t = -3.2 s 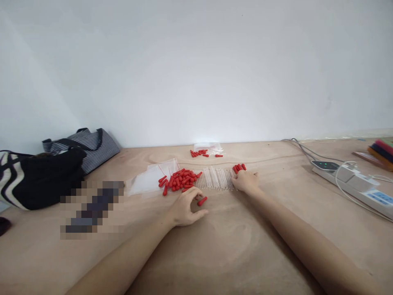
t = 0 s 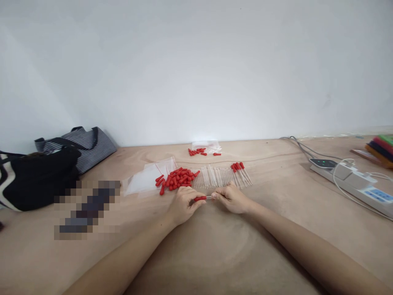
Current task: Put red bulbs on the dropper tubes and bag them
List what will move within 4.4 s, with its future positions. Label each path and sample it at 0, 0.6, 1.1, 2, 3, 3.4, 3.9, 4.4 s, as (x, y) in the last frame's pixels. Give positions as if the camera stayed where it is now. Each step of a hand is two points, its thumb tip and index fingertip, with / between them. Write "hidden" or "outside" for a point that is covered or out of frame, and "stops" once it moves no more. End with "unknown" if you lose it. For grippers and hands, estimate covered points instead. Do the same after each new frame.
red rubber bulb: (200, 198) (234, 167) stops
clear glass dropper tube: (212, 197) (239, 178) (238, 178) hidden (240, 180) stops
red rubber bulb: hidden hidden hidden (187, 186) (198, 192) (199, 198) stops
clear glass dropper tube: hidden hidden hidden (233, 179) (210, 193) (211, 197) stops
left hand: (205, 202)/(206, 200) (195, 194)/(196, 187) (195, 195)/(196, 191) (189, 188)/(188, 189) (200, 194)/(202, 195) (202, 199)/(203, 200) (205, 200)/(204, 203) (205, 201)/(204, 203)
right hand: (213, 195)/(214, 203) (239, 172)/(239, 173) (239, 175)/(239, 174) (236, 176)/(237, 181) (215, 197)/(211, 199) (216, 198)/(212, 200) (215, 198)/(214, 203) (213, 197)/(214, 205)

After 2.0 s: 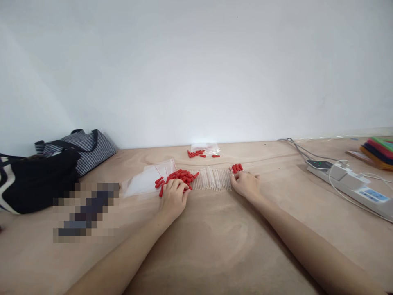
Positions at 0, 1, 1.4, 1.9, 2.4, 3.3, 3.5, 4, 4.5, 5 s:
red rubber bulb: (186, 188) (197, 194) (198, 199) (199, 201) (199, 201) (204, 191) (230, 169) stops
clear glass dropper tube: (232, 180) (209, 194) (210, 198) (210, 200) (211, 200) (216, 191) (237, 176) hidden hidden hidden
left hand: (188, 189)/(188, 190) (199, 196)/(201, 196) (201, 200)/(202, 202) (204, 201)/(203, 204) (205, 202)/(204, 205) (201, 202)/(203, 189) (204, 212)/(207, 191) (202, 207)/(203, 191) (186, 187)/(186, 183) (188, 189)/(190, 190)
right hand: (235, 178)/(235, 182) (214, 198)/(210, 200) (215, 199)/(211, 201) (214, 199)/(213, 204) (212, 198)/(213, 206) (219, 190)/(220, 193) (235, 175)/(236, 179) (236, 179)/(234, 179) (234, 180)/(236, 183) (232, 180)/(234, 182)

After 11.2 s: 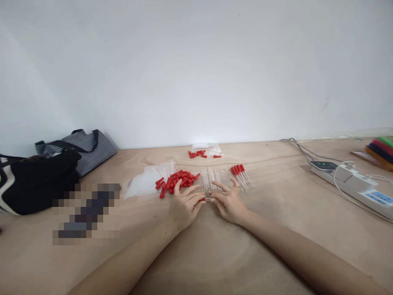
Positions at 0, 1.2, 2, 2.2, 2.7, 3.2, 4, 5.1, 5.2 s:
red rubber bulb: (202, 200) (234, 171) (230, 171) stops
clear glass dropper tube: (211, 199) (241, 182) hidden hidden hidden (235, 181) stops
red rubber bulb: (196, 176) (196, 176) (196, 176) (196, 176) (199, 174) (198, 201) (200, 197) (200, 199) (201, 200)
clear glass dropper tube: hidden hidden hidden hidden (227, 183) (212, 201) (211, 196) (209, 199) (209, 200)
left hand: (204, 200)/(207, 199) (196, 198)/(194, 184) (191, 192)/(190, 186) (193, 182)/(192, 178) (198, 175)/(198, 176) (197, 203)/(200, 199) (199, 198)/(202, 199) (201, 198)/(204, 200) (201, 199)/(205, 199)
right hand: (214, 199)/(210, 202) (242, 172)/(242, 179) (234, 176)/(234, 180) (231, 178)/(233, 183) (231, 180)/(234, 186) (219, 201)/(218, 203) (216, 196)/(216, 198) (216, 203)/(207, 202) (218, 203)/(208, 203)

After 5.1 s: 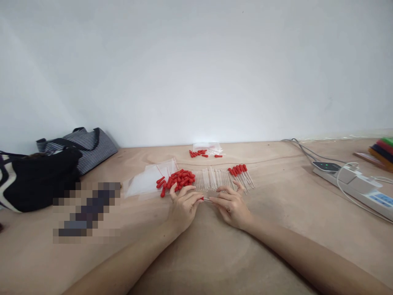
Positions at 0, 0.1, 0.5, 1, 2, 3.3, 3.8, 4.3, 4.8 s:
red rubber bulb: (201, 198) (202, 200) (202, 203) (203, 203) (200, 201) (229, 171) stops
clear glass dropper tube: (210, 199) (210, 200) (211, 202) (212, 203) (210, 201) (234, 180) hidden hidden hidden
red rubber bulb: hidden hidden hidden hidden hidden hidden hidden (189, 181) (200, 198)
left hand: (202, 198)/(205, 199) (202, 199)/(206, 199) (203, 200)/(209, 201) (206, 202)/(208, 203) (204, 200)/(204, 202) (198, 200)/(199, 193) (195, 195)/(195, 189) (192, 181)/(193, 181) (195, 202)/(201, 201)
right hand: (217, 203)/(208, 202) (219, 202)/(209, 202) (217, 203)/(210, 203) (214, 202)/(210, 204) (214, 199)/(214, 205) (236, 179)/(233, 180) (234, 179)/(234, 183) (233, 179)/(234, 181) (232, 184)/(234, 189)

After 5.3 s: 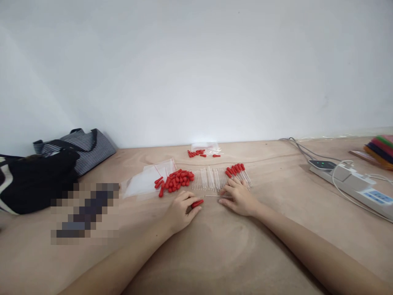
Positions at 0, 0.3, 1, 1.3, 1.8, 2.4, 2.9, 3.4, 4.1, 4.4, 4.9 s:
red rubber bulb: (197, 203) (195, 191) (199, 197) (200, 198) (200, 200) (201, 204) (201, 203) (201, 201) (197, 201) (199, 199) (201, 196)
clear glass dropper tube: (214, 196) (213, 197) (212, 197) (211, 198) (209, 200) (209, 203) (210, 203) (209, 201) (210, 202) (211, 199) (213, 196)
left hand: (200, 207)/(203, 201) (195, 193)/(198, 192) (200, 200)/(201, 198) (201, 200)/(204, 199) (203, 201)/(204, 203) (203, 202)/(204, 206) (204, 202)/(207, 200) (200, 200)/(207, 199) (204, 203)/(203, 196) (202, 201)/(202, 197) (201, 199)/(202, 192)
right hand: (220, 200)/(222, 197) (215, 197)/(219, 197) (217, 197)/(214, 199) (215, 199)/(213, 201) (218, 199)/(211, 200) (217, 202)/(212, 203) (214, 202)/(211, 205) (214, 202)/(213, 204) (212, 199)/(212, 203) (213, 198)/(213, 200) (215, 196)/(214, 200)

